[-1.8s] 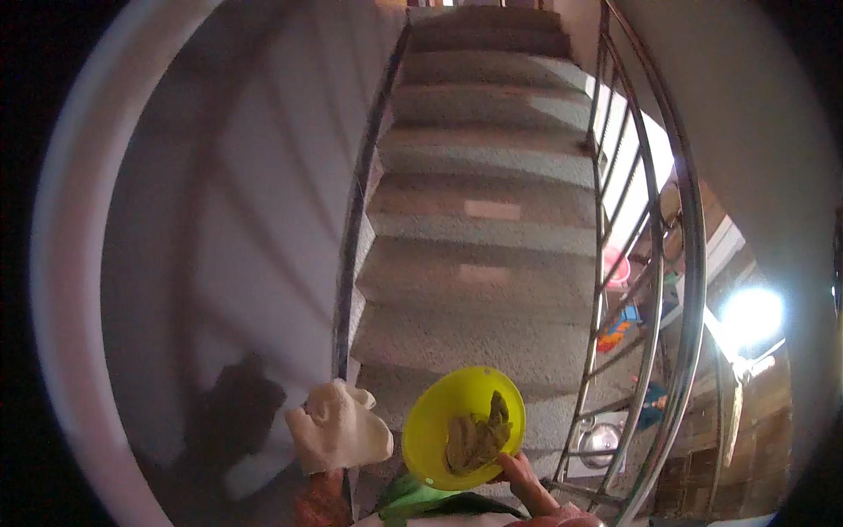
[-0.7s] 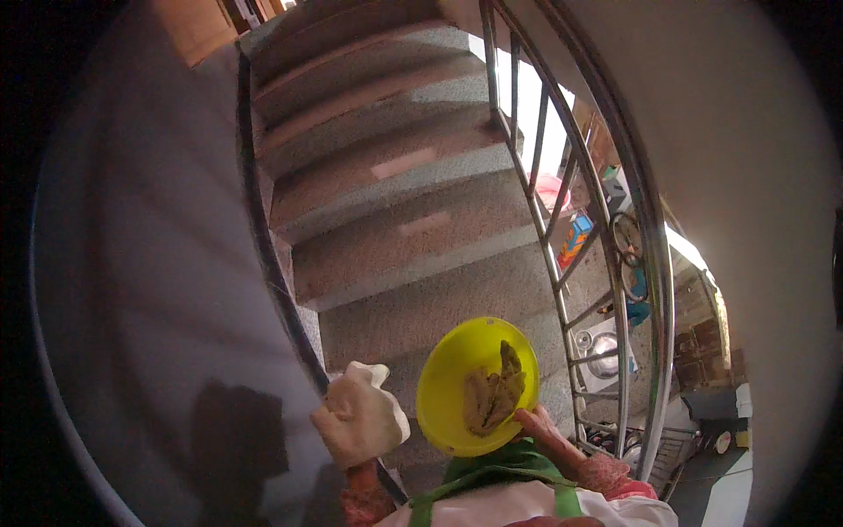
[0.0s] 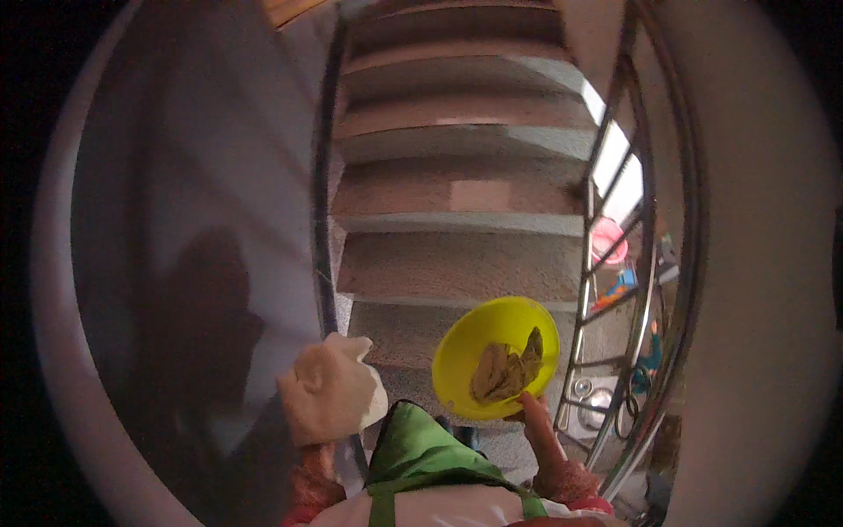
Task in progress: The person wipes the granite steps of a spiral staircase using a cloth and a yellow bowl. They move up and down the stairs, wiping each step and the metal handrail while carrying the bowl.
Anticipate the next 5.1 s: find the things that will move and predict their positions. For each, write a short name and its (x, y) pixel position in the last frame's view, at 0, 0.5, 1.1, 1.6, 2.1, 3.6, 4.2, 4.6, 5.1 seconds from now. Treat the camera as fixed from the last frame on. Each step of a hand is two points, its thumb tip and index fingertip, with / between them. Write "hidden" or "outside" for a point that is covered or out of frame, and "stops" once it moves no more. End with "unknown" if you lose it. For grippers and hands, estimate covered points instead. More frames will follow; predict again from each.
yellow plastic bowl with rag inside: (495, 358) (454, 291) (429, 214) (375, 110) (447, 57) (482, 38) stops
off-white cleaning cloth: hidden hidden hidden hidden hidden (396, 18) (383, 35) (373, 59) (379, 77)
right hand: (523, 394)/(516, 387) (494, 336)/(485, 335) (478, 258)/(473, 267) (411, 148)/(409, 160) (478, 88)/(477, 103) (419, 78)/(427, 79) (420, 76)/(429, 76) stops

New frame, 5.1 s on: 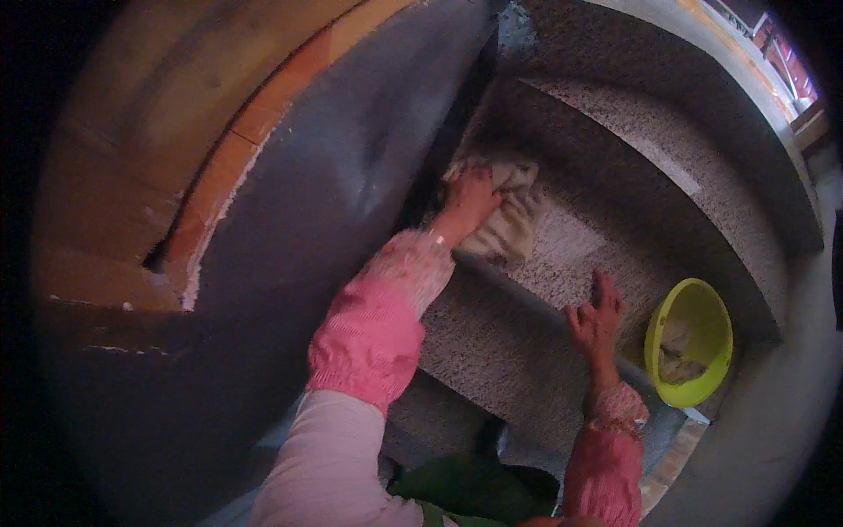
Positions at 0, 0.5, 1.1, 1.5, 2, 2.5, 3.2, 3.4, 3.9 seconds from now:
off-white cleaning cloth: (501, 213) (487, 187) (471, 227) (493, 195) (448, 246) (458, 233) (482, 222) (428, 256) (478, 314)
left hand: (493, 194)/(481, 165) (485, 173)/(477, 144) (480, 185)/(472, 174) (498, 169)/(492, 155) (455, 210)/(457, 172) (459, 237)/(474, 230) (504, 221)/(509, 193) (426, 285)/(425, 261) (482, 318)/(492, 304)
right hand: (569, 308)/(582, 316) (565, 307)/(577, 315) (570, 305)/(582, 315) (567, 309)/(581, 318) (566, 306)/(578, 312) (572, 307)/(585, 313) (577, 306)/(587, 310) (570, 302)/(582, 304) (580, 301)/(588, 299)

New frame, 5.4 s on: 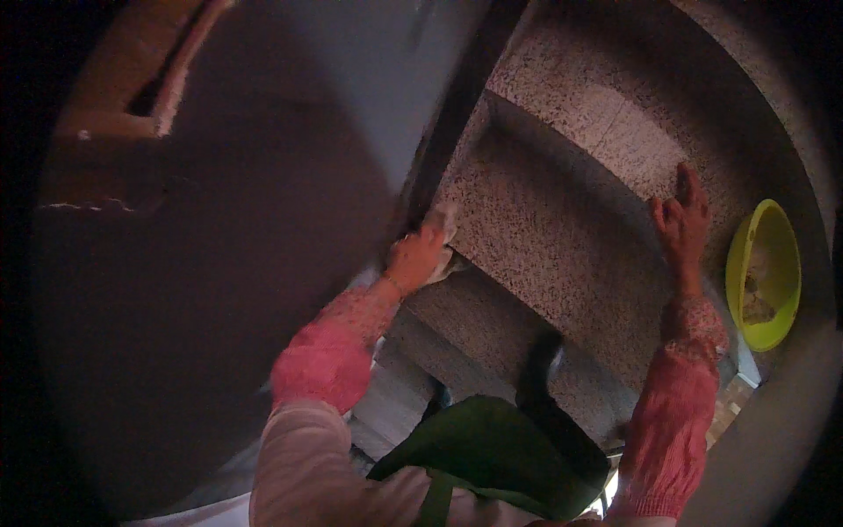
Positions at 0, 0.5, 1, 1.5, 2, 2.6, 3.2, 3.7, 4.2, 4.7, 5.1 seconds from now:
off-white cleaning cloth: (443, 242) (484, 224) (462, 195) (475, 144) (469, 217) (476, 219) (455, 231) (452, 234) (467, 219) (431, 271) (421, 299)
left hand: (427, 254)/(435, 232) (491, 168)/(510, 149) (528, 215)/(551, 199) (501, 154)/(511, 143) (494, 166)/(493, 144) (492, 171)/(508, 150) (464, 185)/(463, 181) (467, 207)/(476, 186) (486, 194)/(501, 174) (422, 264)/(428, 247) (402, 279)/(410, 264)
right hand: (655, 199)/(665, 200) (654, 201)/(665, 207) (648, 198)/(659, 206) (659, 200)/(670, 211) (653, 201)/(664, 213) (660, 201)/(668, 206) (654, 201)/(666, 213) (652, 201)/(665, 210) (651, 196)/(662, 200) (651, 193)/(664, 190) (537, 400)/(539, 393)

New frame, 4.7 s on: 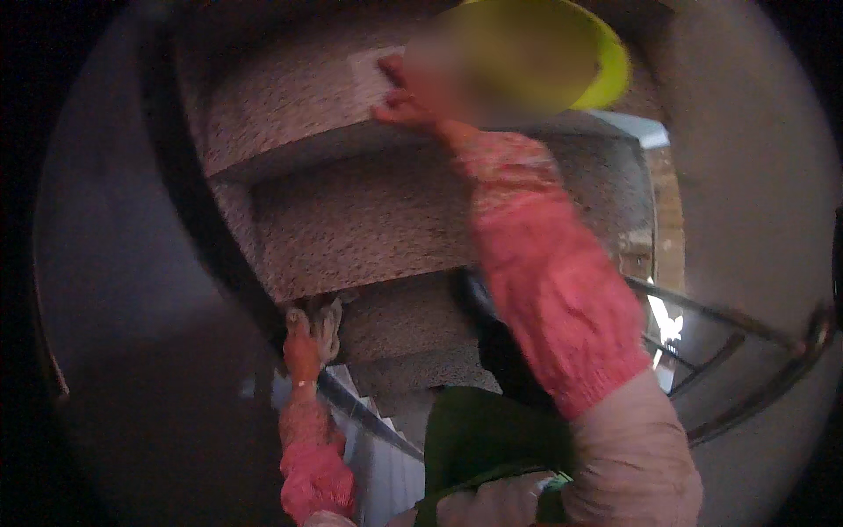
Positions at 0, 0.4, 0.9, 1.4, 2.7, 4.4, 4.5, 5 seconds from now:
off-white cleaning cloth: (324, 331) (338, 356) (377, 371) (450, 364) (601, 174) (606, 184) (609, 193) (535, 223)
left hand: (313, 333)/(306, 318) (310, 356)/(305, 341) (339, 358)/(337, 334) (445, 362)/(456, 342) (497, 203)/(502, 175) (491, 209)/(494, 181) stops
right hand: (383, 115)/(394, 101) (500, 332)/(497, 326) (560, 371)/(565, 369) (478, 341)/(450, 334) (614, 159)/(619, 167) (622, 177)/(622, 177) (624, 188)/(624, 189) (530, 208)/(533, 204)

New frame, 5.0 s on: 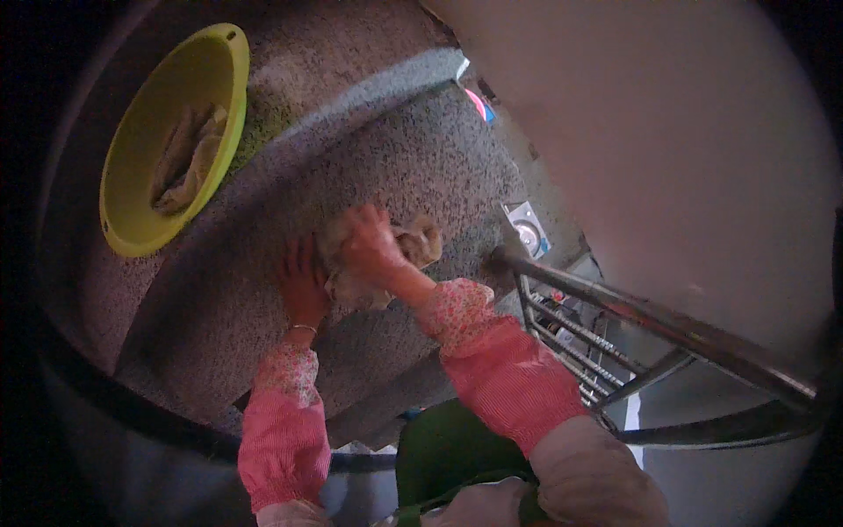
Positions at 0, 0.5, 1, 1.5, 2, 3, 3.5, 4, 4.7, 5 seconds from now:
off-white cleaning cloth: (373, 261) (467, 286) (470, 229) (467, 209) (450, 262) (447, 244) (492, 228) (498, 220) (464, 290) (482, 311)
left hand: (318, 265)/(309, 239) (308, 282)/(304, 257) (309, 298)/(308, 267) (293, 303)/(291, 271) (305, 295)/(308, 265) (299, 301)/(304, 270) (309, 302)/(312, 271) (310, 304)/(314, 275) (299, 297)/(298, 268) (292, 295)/(293, 267)
right hand: (357, 248)/(360, 241) (470, 268)/(468, 259) (469, 237)/(485, 225) (475, 199)/(486, 190) (458, 252)/(462, 252) (455, 239)/(458, 240) (492, 214)/(497, 216) (496, 209)/(503, 204) (486, 280)/(490, 280) (497, 300)/(498, 301)

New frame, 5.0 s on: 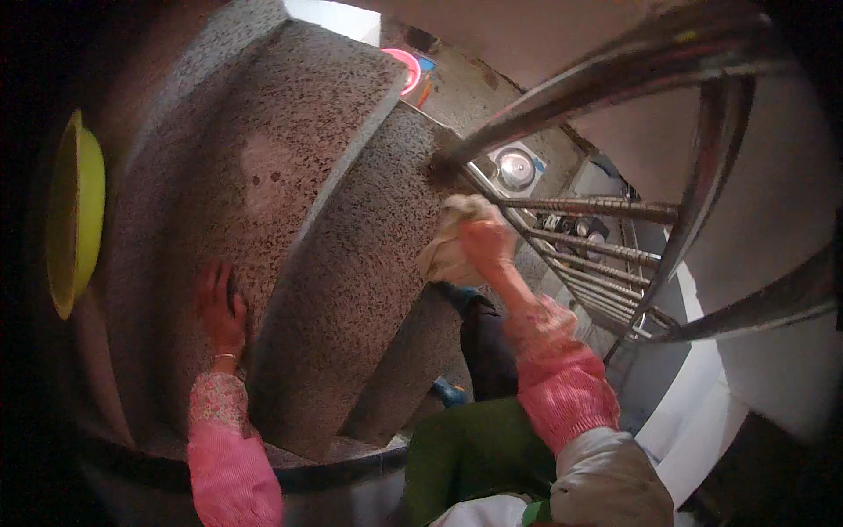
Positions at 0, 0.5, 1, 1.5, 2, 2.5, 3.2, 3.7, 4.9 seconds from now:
off-white cleaning cloth: (456, 238) (449, 126) (486, 146) (458, 121) (539, 201) (493, 146) (407, 196) (453, 225) (434, 245)
left hand: (235, 293)/(225, 264) (243, 299)/(234, 268) (242, 300)/(237, 268) (245, 300)/(240, 270) (243, 302)/(239, 271) (240, 293)/(238, 263) (236, 294)/(231, 263) (234, 288)/(230, 258) (267, 285)/(262, 259)
right hand: (468, 218)/(472, 220) (452, 136)/(448, 126) (475, 155)/(479, 152) (459, 132)/(456, 121) (508, 165)/(510, 160) (490, 153)/(493, 145) (414, 195)/(417, 167) (471, 215)/(471, 199) (426, 260)/(430, 241)

